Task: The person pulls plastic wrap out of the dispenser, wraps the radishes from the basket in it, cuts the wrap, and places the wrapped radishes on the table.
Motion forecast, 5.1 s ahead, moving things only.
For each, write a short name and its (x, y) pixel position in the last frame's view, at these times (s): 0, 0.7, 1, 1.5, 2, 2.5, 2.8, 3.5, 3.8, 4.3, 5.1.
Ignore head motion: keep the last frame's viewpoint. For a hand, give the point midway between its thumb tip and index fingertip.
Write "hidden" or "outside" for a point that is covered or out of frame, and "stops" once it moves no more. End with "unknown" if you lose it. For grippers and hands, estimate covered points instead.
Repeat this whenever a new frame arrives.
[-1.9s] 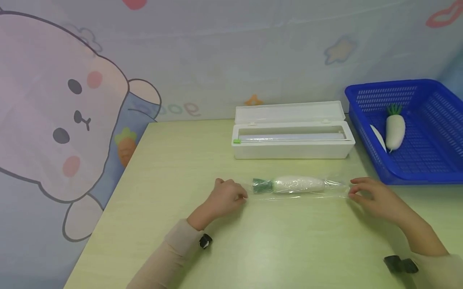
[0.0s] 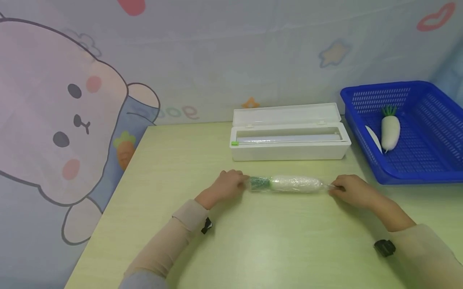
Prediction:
white radish with green leaves: (291, 184) (268, 186) (257, 215) (259, 223) (268, 186) (265, 190) (258, 192) (203, 168) (192, 165) stops
sheet of clear plastic wrap: (291, 184) (268, 186) (257, 215) (258, 223) (267, 186) (265, 190) (258, 192) (203, 168) (192, 165) stops
left hand: (244, 179) (236, 160) (246, 166) (250, 179) (229, 172) (226, 179) (221, 179) (171, 164) (163, 163) stops
right hand: (322, 188) (297, 205) (267, 248) (267, 254) (297, 187) (293, 185) (285, 186) (232, 162) (220, 159) stops

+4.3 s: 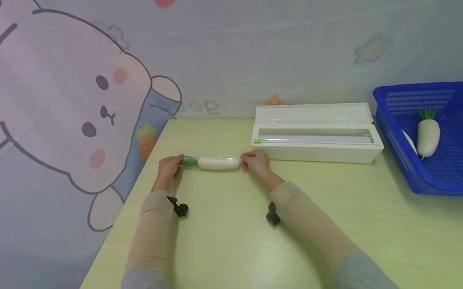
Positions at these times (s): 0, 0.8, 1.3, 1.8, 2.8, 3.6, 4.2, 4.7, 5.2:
sheet of clear plastic wrap: hidden hidden hidden hidden (311, 142) (313, 137) (317, 135) stops
left hand: (185, 157) (185, 156) (186, 155) (209, 128) (264, 142) (265, 132) (265, 125) (263, 123) (262, 118)
right hand: (239, 157) (241, 159) (244, 160) (292, 138) (350, 141) (355, 133) (359, 127) (361, 124) (362, 119)

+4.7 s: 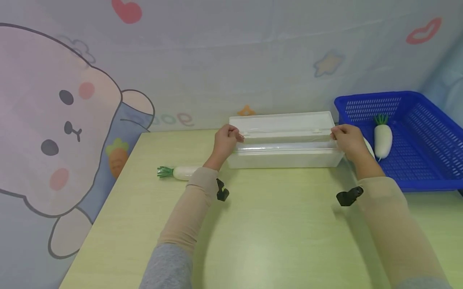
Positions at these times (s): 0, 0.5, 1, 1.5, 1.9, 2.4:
sheet of clear plastic wrap: (287, 140) (286, 139) (285, 136) (285, 133) (285, 129) (285, 127)
left hand: (236, 133) (235, 128) (233, 121) (232, 117) (231, 114) (230, 111)
right hand: (325, 130) (325, 125) (324, 119) (325, 114) (325, 109) (327, 105)

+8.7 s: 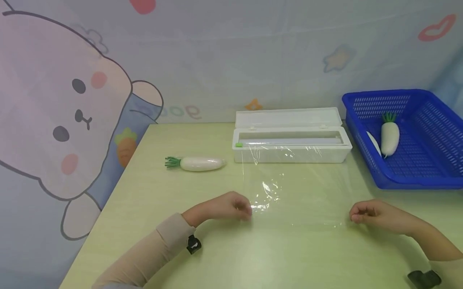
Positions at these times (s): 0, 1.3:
left hand: (248, 214) (246, 224)
right hand: (345, 215) (378, 140)

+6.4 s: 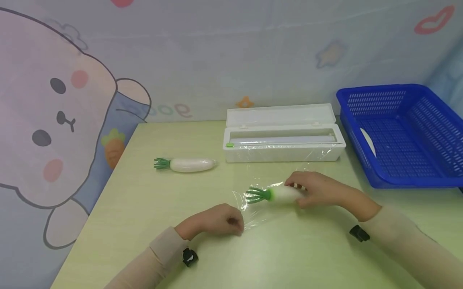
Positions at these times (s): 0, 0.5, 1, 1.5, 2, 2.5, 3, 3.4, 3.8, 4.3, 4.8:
white radish with green leaves: (282, 194) (280, 202) (280, 202) (283, 201) (282, 194) (281, 190) (282, 190) (282, 192) (281, 189) (281, 184) (280, 180)
sheet of clear plastic wrap: (281, 180) (281, 181) (281, 179) (282, 178) (283, 174) (283, 173) (284, 172) (285, 174) (285, 170) (285, 169) (284, 166)
left hand: (239, 227) (239, 226) (239, 222) (238, 212) (238, 190) (263, 188) (265, 186) (265, 187) (263, 181) (260, 172) (257, 175)
right hand: (286, 190) (286, 197) (287, 194) (296, 199) (296, 192) (296, 188) (297, 188) (298, 189) (296, 182) (298, 176) (296, 177)

